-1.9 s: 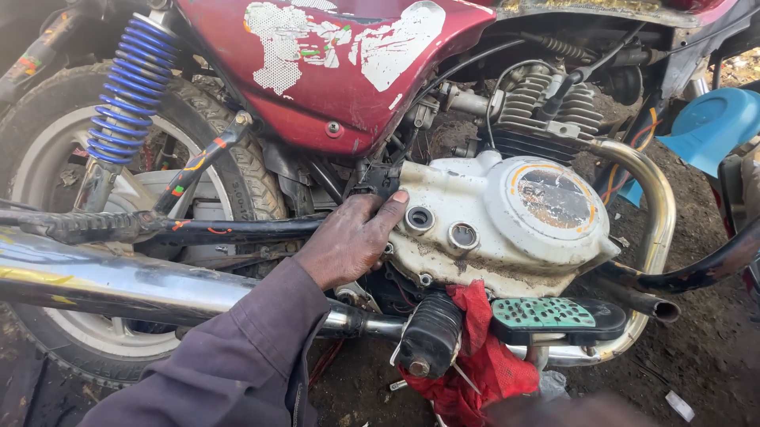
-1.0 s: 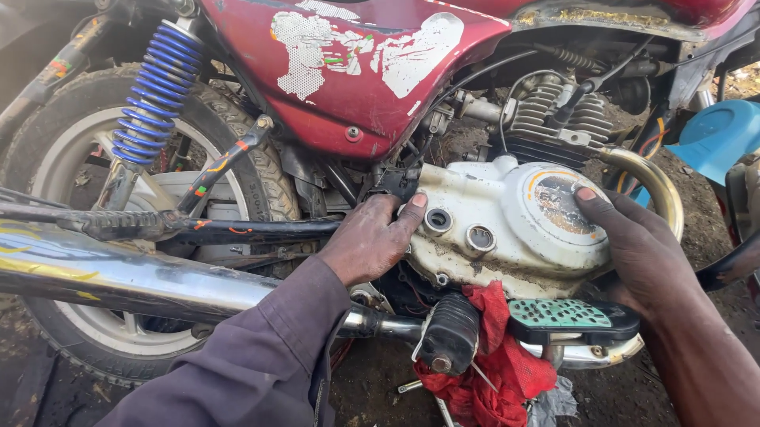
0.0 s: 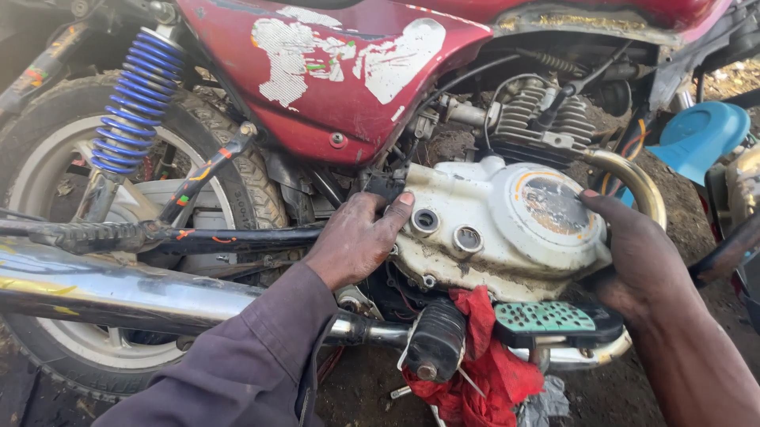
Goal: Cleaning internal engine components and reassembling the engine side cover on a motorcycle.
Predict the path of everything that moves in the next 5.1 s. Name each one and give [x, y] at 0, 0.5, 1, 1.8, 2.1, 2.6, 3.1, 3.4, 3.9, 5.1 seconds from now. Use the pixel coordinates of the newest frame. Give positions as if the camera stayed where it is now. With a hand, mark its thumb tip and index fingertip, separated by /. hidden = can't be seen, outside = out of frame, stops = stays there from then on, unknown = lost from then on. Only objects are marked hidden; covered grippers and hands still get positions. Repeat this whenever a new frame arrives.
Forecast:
silver engine side cover: [508, 227] [503, 229] [498, 230] [500, 219] [504, 215] [496, 219] [498, 226] [493, 227] [493, 229] [483, 230]
left hand: [409, 193]/[374, 230] [403, 203]/[381, 237] [398, 207]/[377, 241] [398, 205]/[398, 212] [399, 210]/[405, 212] [398, 234]/[390, 246] [412, 247]/[404, 252] [412, 251]/[411, 248] [412, 254]/[413, 259] [399, 265]/[409, 269]
right hand: [576, 192]/[557, 187] [579, 190]/[559, 187] [581, 190]/[573, 190] [603, 172]/[600, 172] [602, 166]/[595, 162] [590, 155]/[588, 156] [596, 162]/[594, 161] [593, 165]/[586, 166] [593, 171]/[583, 170] [554, 184]/[554, 160]

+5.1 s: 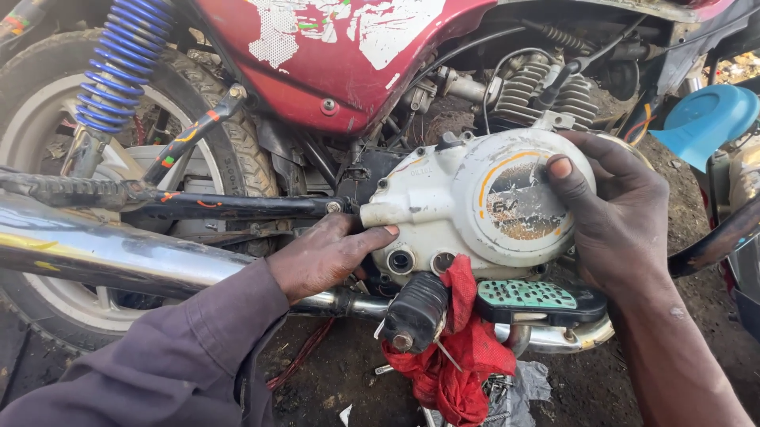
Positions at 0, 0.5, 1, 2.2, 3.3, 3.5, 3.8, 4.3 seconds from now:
left hand: [390, 240]/[401, 245] [392, 241]/[382, 244] [365, 270]/[370, 251] [392, 247]/[394, 243] [386, 243]/[383, 243] [389, 243]/[389, 244] [388, 241]/[388, 241] [392, 238]/[394, 245]
right hand: [552, 161]/[556, 138] [553, 169]/[556, 149] [554, 166]/[556, 148] [553, 166]/[558, 137] [526, 159]/[525, 134] [531, 158]/[534, 135] [538, 161]/[538, 145] [545, 172]/[546, 157]

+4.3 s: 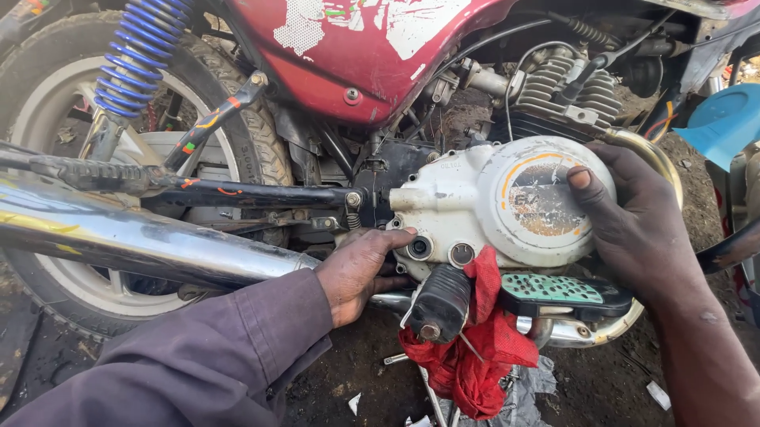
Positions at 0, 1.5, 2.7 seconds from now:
right hand: [573, 170]/[572, 155] [575, 198]/[609, 172] [557, 191]/[554, 190]

